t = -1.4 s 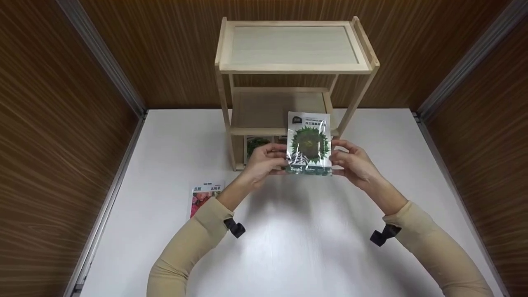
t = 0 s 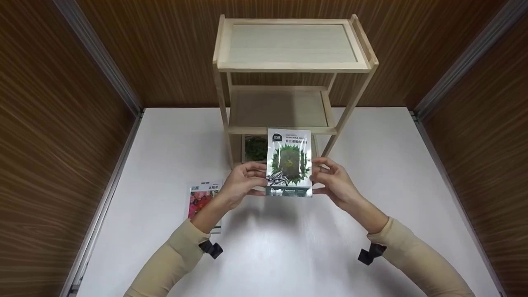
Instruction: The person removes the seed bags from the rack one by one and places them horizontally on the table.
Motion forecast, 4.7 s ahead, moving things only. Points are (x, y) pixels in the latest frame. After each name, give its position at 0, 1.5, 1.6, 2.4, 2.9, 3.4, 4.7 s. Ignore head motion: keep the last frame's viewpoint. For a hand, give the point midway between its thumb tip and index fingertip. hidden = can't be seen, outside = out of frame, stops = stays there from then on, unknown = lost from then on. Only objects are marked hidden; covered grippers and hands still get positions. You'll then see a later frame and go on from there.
sunflower seed bag: (290, 163) (262, 188) (261, 190) (251, 200) (248, 204) stops
left hand: (273, 174) (247, 200) (245, 201) (237, 210) (234, 212) stops
right hand: (315, 168) (287, 191) (284, 193) (273, 203) (270, 206) stops

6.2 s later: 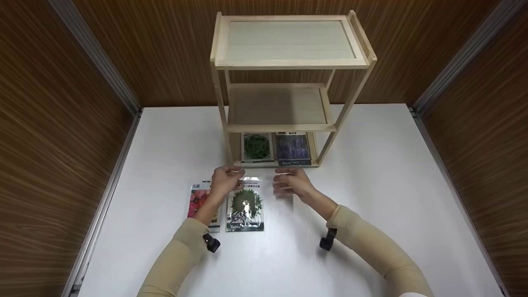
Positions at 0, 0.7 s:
right hand: (281, 173) (280, 158)

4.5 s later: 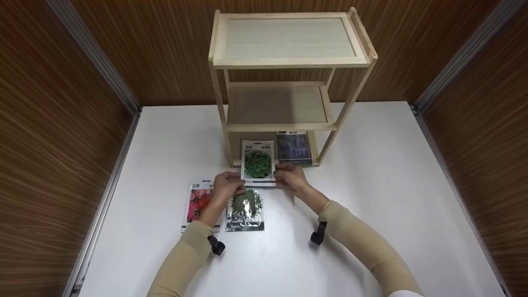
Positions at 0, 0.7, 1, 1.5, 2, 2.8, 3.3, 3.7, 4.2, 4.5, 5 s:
green mint seed bag: (258, 163) (258, 164) (258, 164) (258, 165) (258, 165) (258, 167) (260, 168) (260, 169) (262, 171) (265, 173) (270, 176)
left hand: (248, 177) (245, 173) (244, 169) (245, 169) (246, 170) (246, 174) (248, 175) (248, 176) (251, 178) (253, 179) (258, 183)
right hand: (279, 168) (279, 170) (279, 171) (280, 171) (280, 171) (280, 171) (281, 172) (282, 172) (284, 174) (287, 176) (291, 180)

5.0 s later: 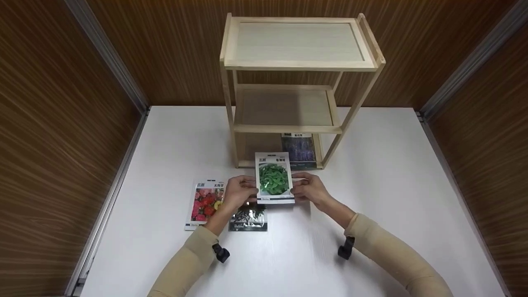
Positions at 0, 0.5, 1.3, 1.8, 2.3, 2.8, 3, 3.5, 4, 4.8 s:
green mint seed bag: (274, 177) (279, 182) (286, 195) (289, 199) (291, 198) (291, 200) stops
left hand: (262, 184) (267, 188) (274, 201) (276, 205) (278, 204) (279, 206) (279, 206) (280, 208) (279, 206) (279, 180)
right hand: (295, 182) (300, 187) (307, 199) (310, 203) (312, 203) (312, 204) (312, 205) (313, 207) (314, 207) (318, 183)

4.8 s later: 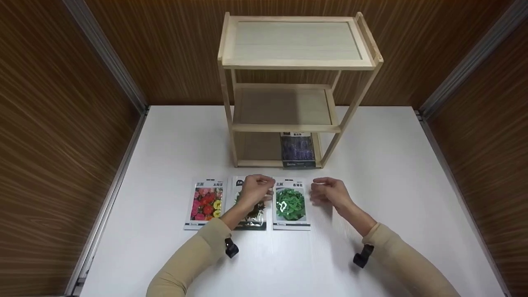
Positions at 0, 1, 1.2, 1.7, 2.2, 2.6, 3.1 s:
left hand: (278, 179) (283, 168) (283, 167) (284, 165) stops
right hand: (317, 182) (318, 170) (318, 168) (316, 166) (315, 165) (315, 167) (317, 170)

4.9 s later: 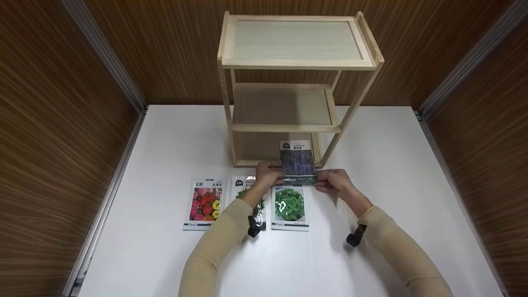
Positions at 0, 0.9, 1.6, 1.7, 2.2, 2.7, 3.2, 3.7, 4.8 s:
purple lavender seed bag: (298, 163) (299, 169) (300, 170) (300, 171) (302, 175) (305, 180) (310, 186) (312, 191) (328, 199)
left hand: (288, 167) (289, 175) (290, 178) (291, 178) (292, 183) (295, 188) (300, 193) (302, 199) (319, 205)
right hand: (322, 173) (319, 167) (320, 170) (320, 170) (322, 174) (324, 179) (329, 184) (332, 189) (347, 197)

